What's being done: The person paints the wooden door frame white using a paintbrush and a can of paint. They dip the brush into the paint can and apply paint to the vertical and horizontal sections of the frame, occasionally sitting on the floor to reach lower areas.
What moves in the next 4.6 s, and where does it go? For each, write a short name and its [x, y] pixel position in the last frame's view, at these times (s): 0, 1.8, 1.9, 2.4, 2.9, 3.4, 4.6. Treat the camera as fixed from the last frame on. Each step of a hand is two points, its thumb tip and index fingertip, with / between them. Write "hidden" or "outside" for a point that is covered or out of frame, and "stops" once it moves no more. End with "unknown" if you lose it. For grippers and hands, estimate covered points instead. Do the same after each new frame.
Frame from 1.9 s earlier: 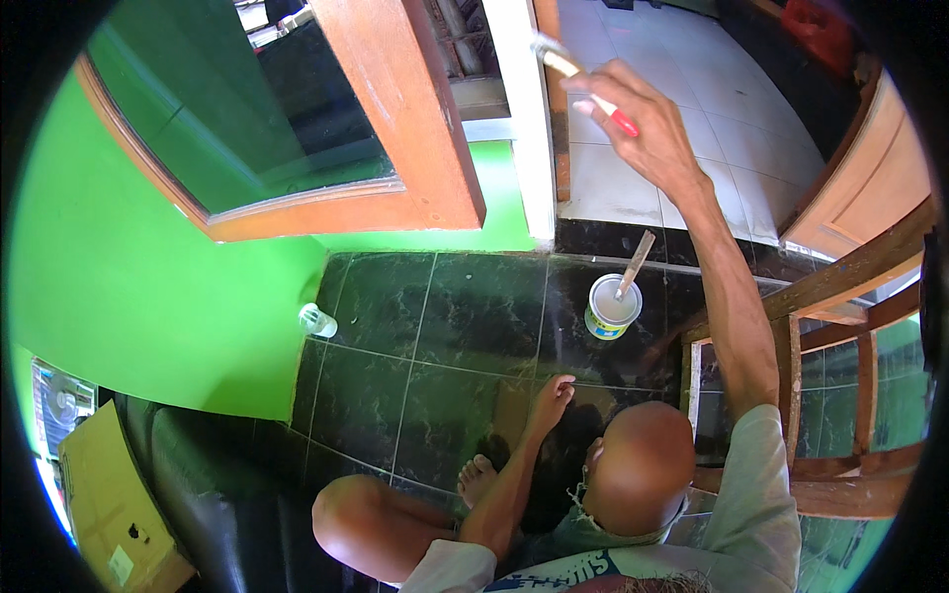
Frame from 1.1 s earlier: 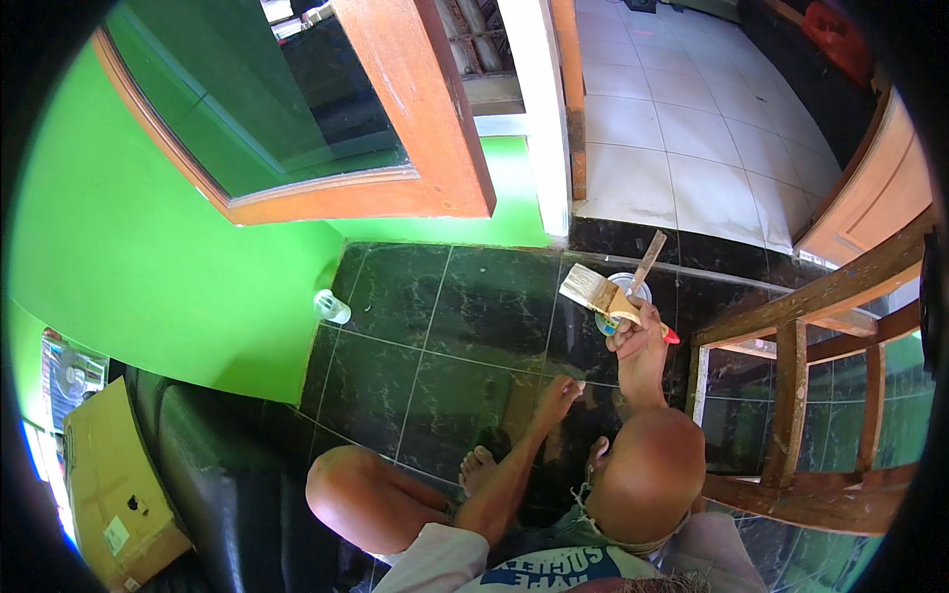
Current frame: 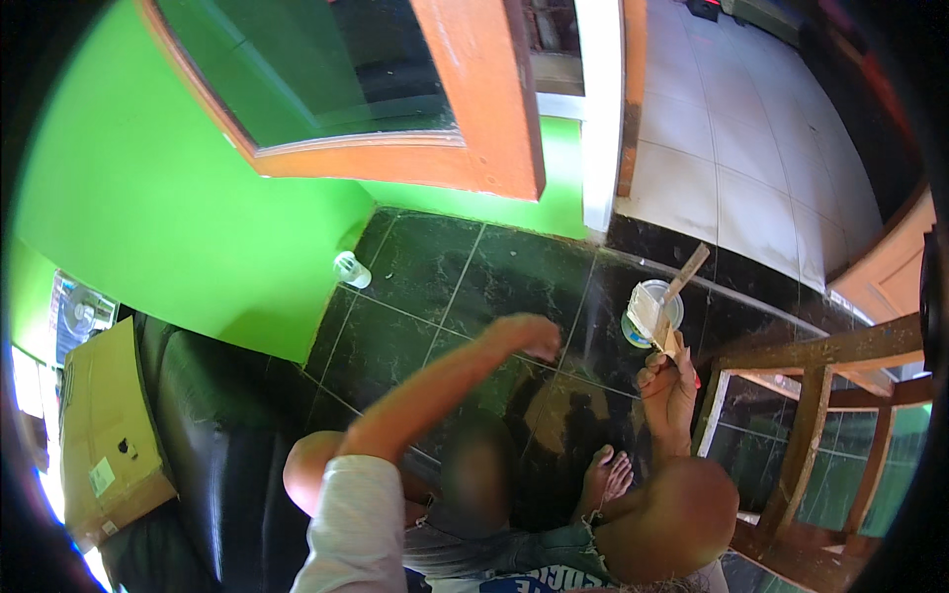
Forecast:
paintbrush with red-tipped wooden handle: [663, 335] [653, 369] [651, 370] [646, 370] [650, 367] [650, 372] [648, 385]
right hand: [696, 353]/[681, 332] [675, 385]/[660, 375] [671, 386]/[658, 376] [672, 383]/[660, 368] [672, 375]/[659, 363] [674, 372]/[656, 372] [674, 382]/[662, 390]

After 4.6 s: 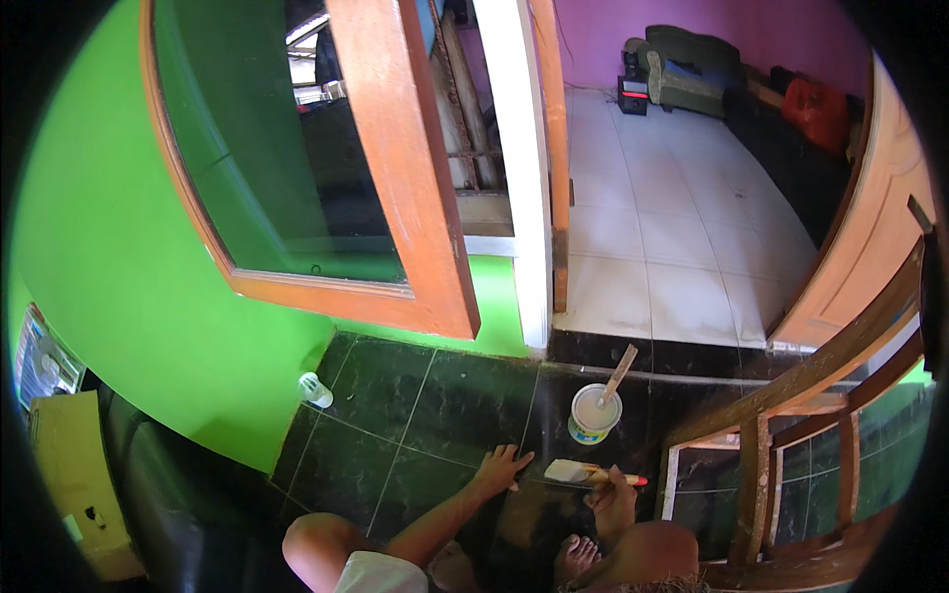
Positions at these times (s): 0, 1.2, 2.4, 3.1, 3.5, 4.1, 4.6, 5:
paintbrush with red-tipped wooden handle: [593, 476] [611, 439] [629, 416] [619, 421] [615, 429] [627, 386] [605, 394] [611, 394]
left hand: [513, 489]/[534, 452] [526, 476]/[537, 445] [538, 469]/[544, 446] [533, 485]/[540, 443] [527, 490]/[536, 441] stops
right hand: [617, 467]/[608, 476] [650, 447]/[630, 442] [663, 418]/[643, 412] [641, 430]/[633, 420] [638, 427]/[630, 422] [629, 382]/[632, 377] [598, 393]/[607, 389] [605, 393]/[612, 389]

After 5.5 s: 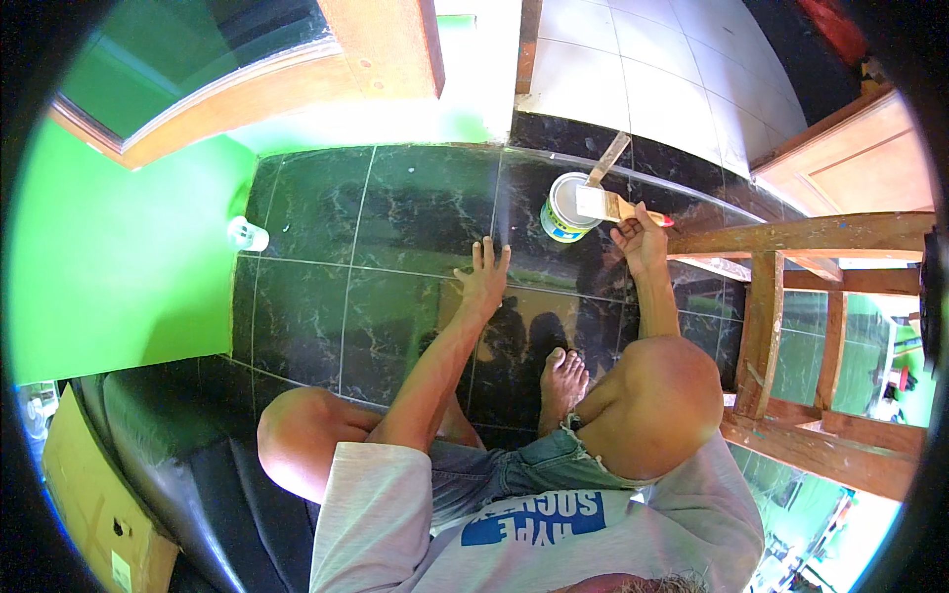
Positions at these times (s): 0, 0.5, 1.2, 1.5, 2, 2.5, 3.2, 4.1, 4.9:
paintbrush with red-tipped wooden handle: [620, 209] [616, 190] [591, 189] [619, 190] [617, 208] [669, 92] hidden hidden hidden
left hand: [493, 297]/[505, 248] [494, 302]/[504, 245] [494, 303]/[505, 247] [495, 303]/[505, 246] [493, 290]/[503, 245] [501, 291]/[508, 245] [519, 271]/[512, 242] [519, 281]/[514, 244] [517, 281]/[513, 247]
right hand: [639, 203]/[628, 207] [627, 184]/[620, 185] [583, 188]/[590, 183] [628, 182]/[622, 186] [641, 206]/[628, 216] [705, 107]/[691, 99] unknown

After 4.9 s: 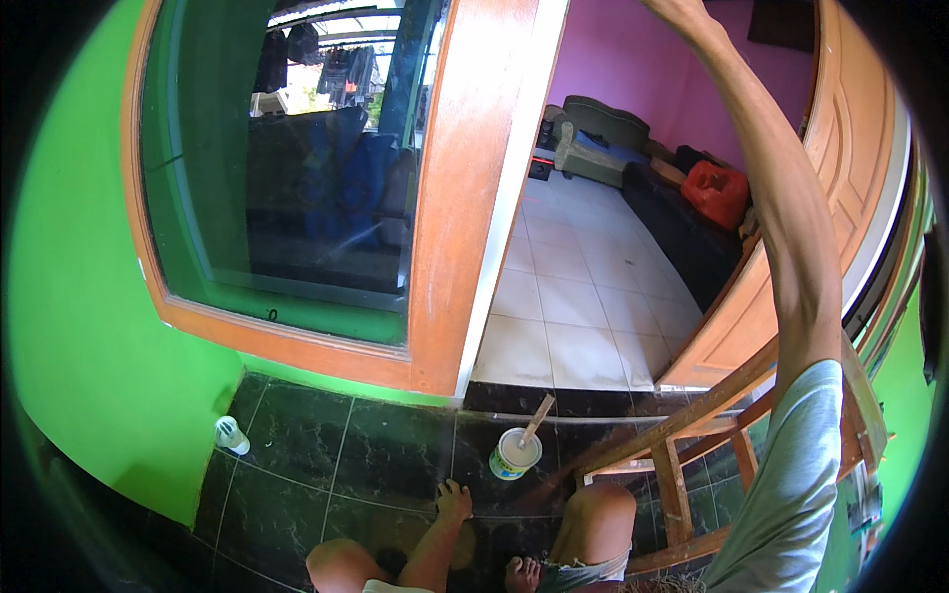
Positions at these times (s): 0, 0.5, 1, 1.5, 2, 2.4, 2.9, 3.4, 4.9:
paintbrush with red-tipped wooden handle: [564, 79] [547, 113] [574, 48] [544, 106] [548, 146] [532, 192] [513, 244] [561, 70] [576, 43]
left hand: [469, 514]/[464, 487] [470, 514]/[464, 485] [469, 514]/[463, 487] [469, 515]/[462, 486] [469, 518]/[462, 485] [473, 516]/[468, 484] [471, 518]/[463, 485] [470, 515]/[463, 485] outside/[479, 581]
right hand: outside [574, 113]/[538, 106] [571, 60]/[565, 50] [567, 116]/[536, 94] [534, 149]/[545, 146] [583, 36]/[585, 29] [531, 256]/[510, 240] [566, 81]/[566, 71] [596, 65]/[572, 34]

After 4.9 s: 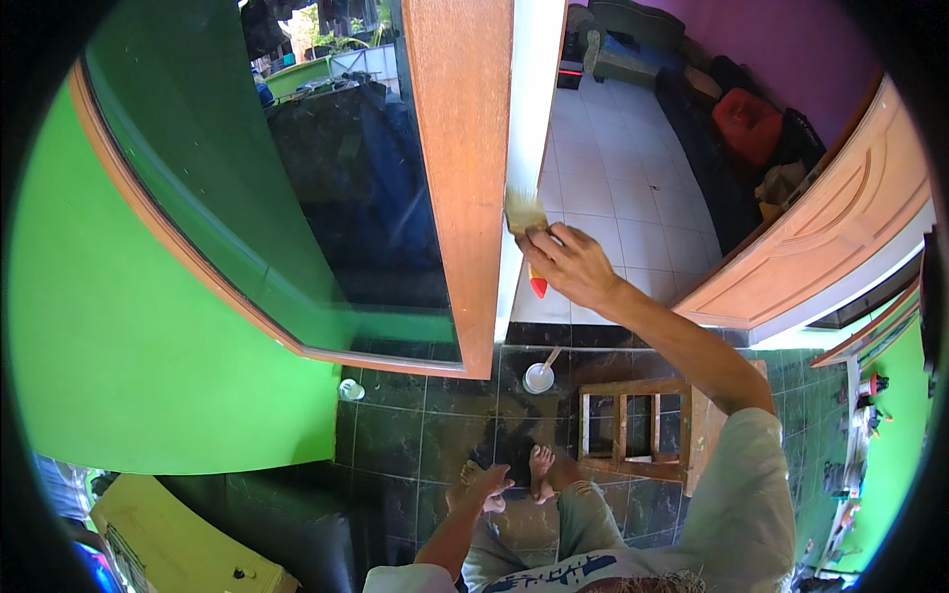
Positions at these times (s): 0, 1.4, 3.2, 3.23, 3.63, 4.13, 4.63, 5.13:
paintbrush with red-tipped wooden handle: [529, 240] [569, 161] outside outside outside outside outside outside
left hand: [515, 481]/[508, 466] [485, 501]/[481, 483] [476, 514]/[463, 497] [476, 514]/[463, 497] [474, 507]/[460, 489] [470, 500]/[464, 486] [466, 500]/[459, 487] [469, 505]/[454, 487]
right hand: [542, 259]/[525, 239] [571, 179]/[568, 148] outside outside outside [600, 27]/outside outside outside

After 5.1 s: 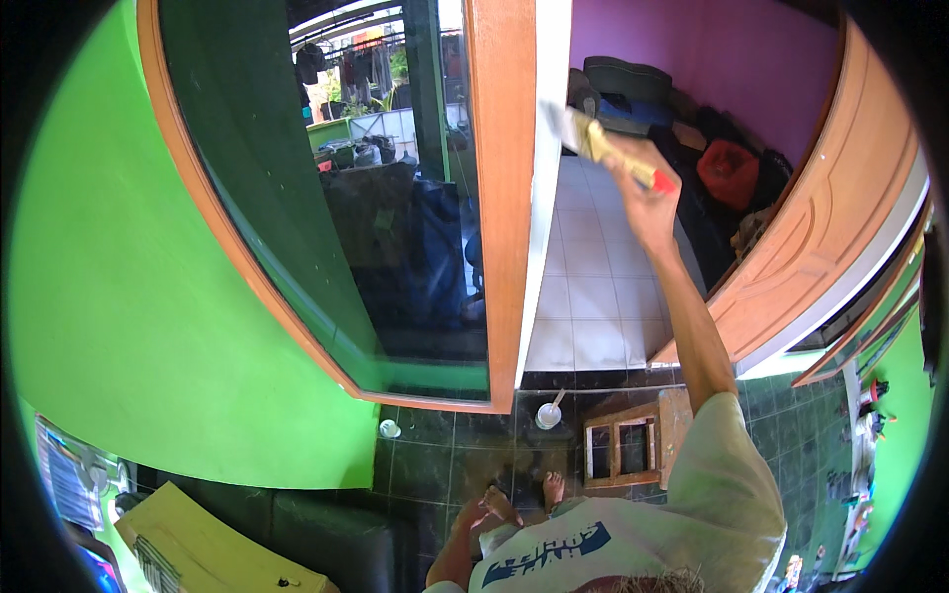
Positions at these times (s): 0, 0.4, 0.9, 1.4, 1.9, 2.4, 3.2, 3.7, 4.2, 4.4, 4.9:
paintbrush with red-tipped wooden handle: [605, 148] [575, 137] [585, 112] [571, 111] [565, 160] [559, 204] [540, 318] [581, 194] [599, 269] [573, 278] [574, 272]
right hand: [609, 157]/[607, 140] [575, 146]/[568, 128] [612, 129]/[573, 103] [579, 119]/[563, 104] outside [573, 219]/[554, 196] [548, 328]/[536, 312] [589, 205]/[572, 180] [599, 275]/[598, 261] [574, 285]/[574, 269] [575, 279]/[573, 265]

